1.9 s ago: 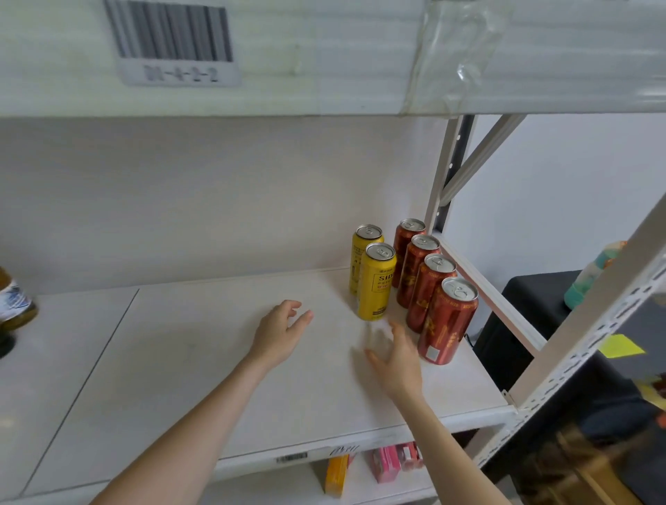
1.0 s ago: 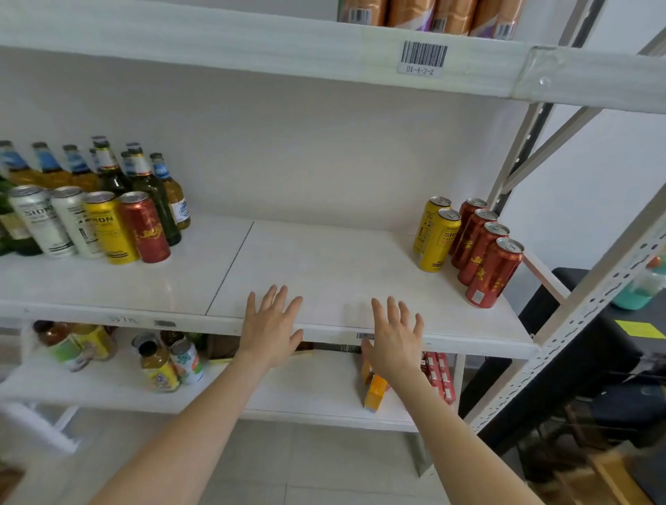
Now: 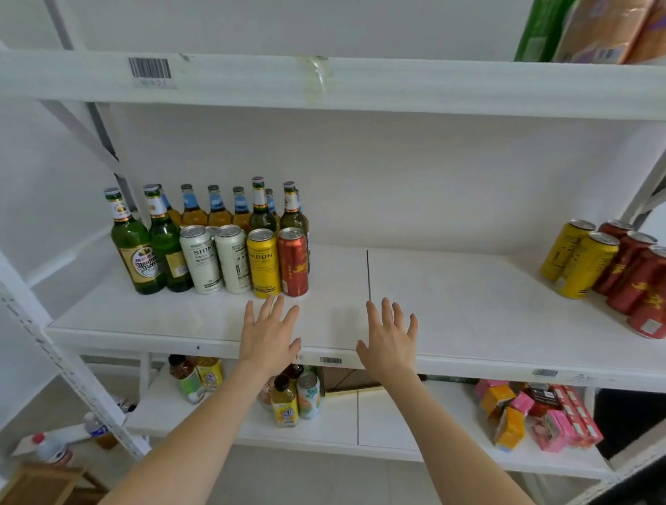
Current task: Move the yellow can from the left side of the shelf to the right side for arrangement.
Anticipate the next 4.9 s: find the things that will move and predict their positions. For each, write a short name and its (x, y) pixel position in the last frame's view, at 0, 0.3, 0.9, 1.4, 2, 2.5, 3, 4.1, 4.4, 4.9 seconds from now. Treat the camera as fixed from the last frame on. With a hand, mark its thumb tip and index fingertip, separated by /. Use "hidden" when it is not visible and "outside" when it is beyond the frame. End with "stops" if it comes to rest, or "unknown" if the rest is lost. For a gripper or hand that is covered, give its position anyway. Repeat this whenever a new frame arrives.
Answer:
tall yellow can: (264, 263) (264, 263) (264, 263) (266, 265) (263, 268) (266, 279) (306, 306) (515, 305) (598, 316) outside
tall red can: (293, 262) (293, 262) (293, 262) (296, 262) (305, 273) (322, 291) (380, 311) (583, 320) outside outside
left hand: (302, 332)/(296, 299) (272, 303)/(266, 276) (263, 253)/(257, 223) (271, 257)/(271, 233) (272, 262)/(264, 239) (276, 266)/(267, 246) (314, 287)/(303, 270) (538, 289)/(509, 270) (627, 301)/(585, 279) outside/(665, 285)
right hand: (358, 335)/(372, 296) (326, 303)/(339, 270) (287, 270)/(309, 251) (283, 271)/(300, 255) (293, 280)/(311, 264) (309, 290)/(327, 279) (369, 310)/(384, 297) (572, 318)/(575, 306) (649, 329)/(656, 314) outside

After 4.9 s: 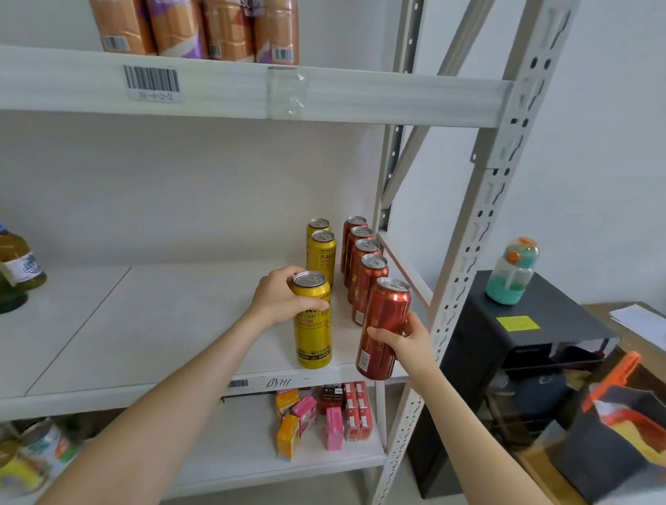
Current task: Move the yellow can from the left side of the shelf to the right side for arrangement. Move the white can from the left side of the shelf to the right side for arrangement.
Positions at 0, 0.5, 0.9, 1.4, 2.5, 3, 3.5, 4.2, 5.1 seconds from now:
tall yellow can: (312, 321) (319, 301) (320, 296) (316, 298) (325, 279) stops
tall red can: (383, 328) (382, 316) (381, 314) stops
left hand: (328, 304)/(314, 280) (335, 294)/(322, 268) (334, 289)/(320, 262) (323, 323)/(305, 296) (332, 304)/(318, 285) (329, 304)/(313, 285) (303, 320)/(286, 299) (239, 399)/(223, 356) outside
right hand: (369, 329)/(385, 309) (369, 321)/(386, 301) (366, 321)/(384, 301) (367, 337)/(388, 310) (367, 333)/(385, 308) (367, 333)/(386, 309) (372, 342)/(398, 316) (304, 400)/(325, 350) (70, 402)/(99, 349)

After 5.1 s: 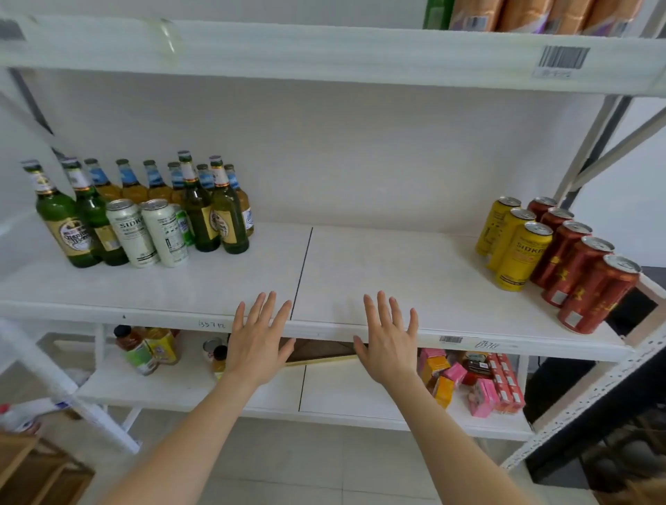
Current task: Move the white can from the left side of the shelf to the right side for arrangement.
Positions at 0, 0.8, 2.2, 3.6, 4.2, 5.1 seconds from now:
tall white can: (131, 233) (131, 233) (154, 238) (111, 281) (152, 299) (327, 285)
tall white can: (165, 232) (165, 232) (165, 231) (114, 265) (156, 292) (378, 283)
left hand: (291, 343)/(283, 308) (128, 300)/(128, 267) (140, 222)/(124, 207) (79, 246)/(83, 242) (121, 262)/(123, 261) (334, 255)/(321, 248)
right hand: (352, 329)/(368, 291) (192, 296)/(213, 261) (155, 249)/(177, 232) (118, 280)/(144, 264) (164, 306)/(191, 289) (367, 299)/(383, 283)

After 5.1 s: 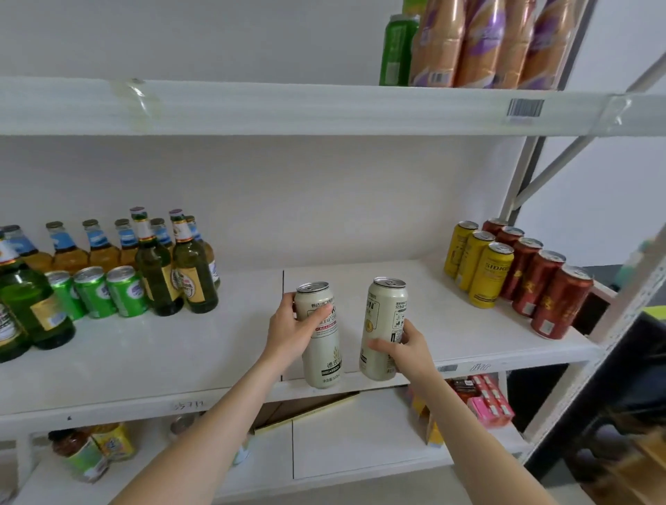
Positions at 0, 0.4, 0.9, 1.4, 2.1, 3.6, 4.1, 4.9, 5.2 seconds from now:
tall white can: (318, 334) (410, 323) (447, 299) (424, 270) (412, 264) (437, 275) (452, 273) (446, 265) (446, 265)
tall white can: (383, 328) (465, 317) (484, 292) (452, 264) (434, 255) (431, 246) stops
left hand: (329, 303)/(311, 297) (419, 296)/(398, 292) (459, 277)/(431, 275) (437, 255)/(412, 250) (420, 254)/(404, 245) (454, 263)/(437, 252) (469, 260)/(446, 254) (459, 255)/(440, 249) (461, 253)/(437, 248)
right hand: (368, 345)/(380, 325) (456, 332)/(456, 314) (476, 308)/(476, 290) (443, 276)/(447, 260) (424, 265)/(433, 252) (433, 299)/(436, 281) (444, 295)/(449, 280) (439, 284)/(446, 270) (439, 286)/(447, 271)

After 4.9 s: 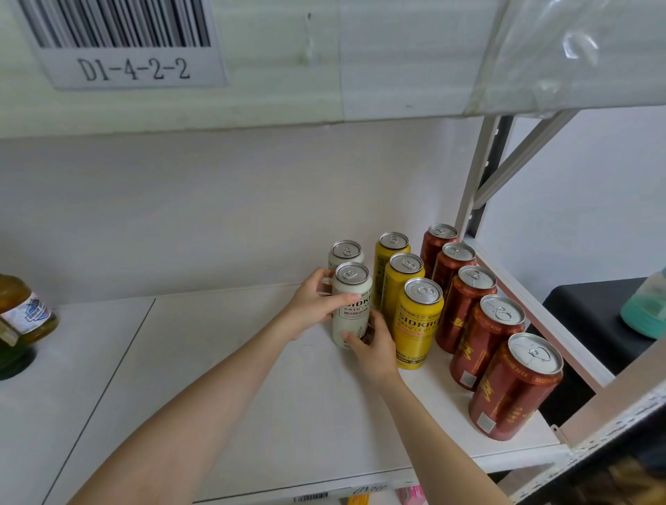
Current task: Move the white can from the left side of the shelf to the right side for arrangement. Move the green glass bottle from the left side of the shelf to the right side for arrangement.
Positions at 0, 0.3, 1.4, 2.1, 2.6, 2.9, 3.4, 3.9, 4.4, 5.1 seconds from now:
left hand: (360, 297)/(344, 280) (359, 297)/(341, 279) (245, 446)/(238, 404) outside outside outside outside outside outside outside
right hand: (342, 332)/(360, 306) (343, 334)/(362, 308) (329, 459)/(348, 407) outside/(141, 481) outside outside outside outside outside outside

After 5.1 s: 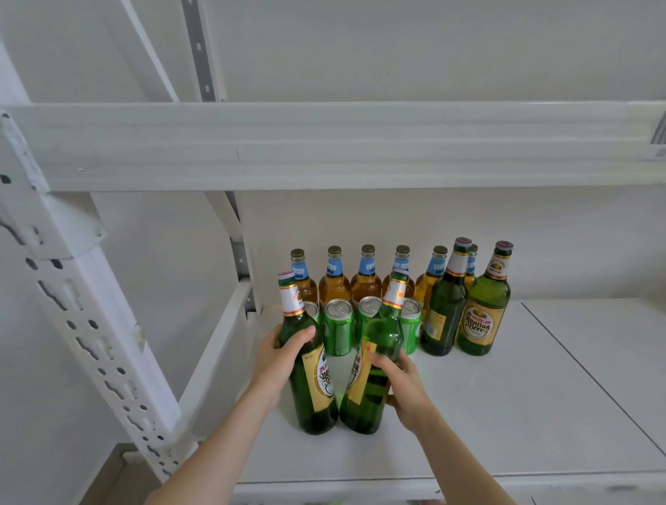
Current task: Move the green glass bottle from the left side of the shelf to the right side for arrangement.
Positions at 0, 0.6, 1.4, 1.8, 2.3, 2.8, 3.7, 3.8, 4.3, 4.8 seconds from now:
green glass beer bottle: (307, 365) (310, 446) (503, 499) (634, 504) outside outside outside outside outside outside
green glass beer bottle: (374, 362) (404, 432) (619, 492) outside outside outside outside outside outside outside
left hand: (314, 325)/(306, 322) (317, 391)/(313, 401) (536, 437)/(513, 445) outside/(649, 454) outside outside outside outside outside outside
right hand: (366, 357)/(372, 346) (395, 420)/(401, 408) (607, 479)/(601, 459) outside outside outside outside outside outside outside

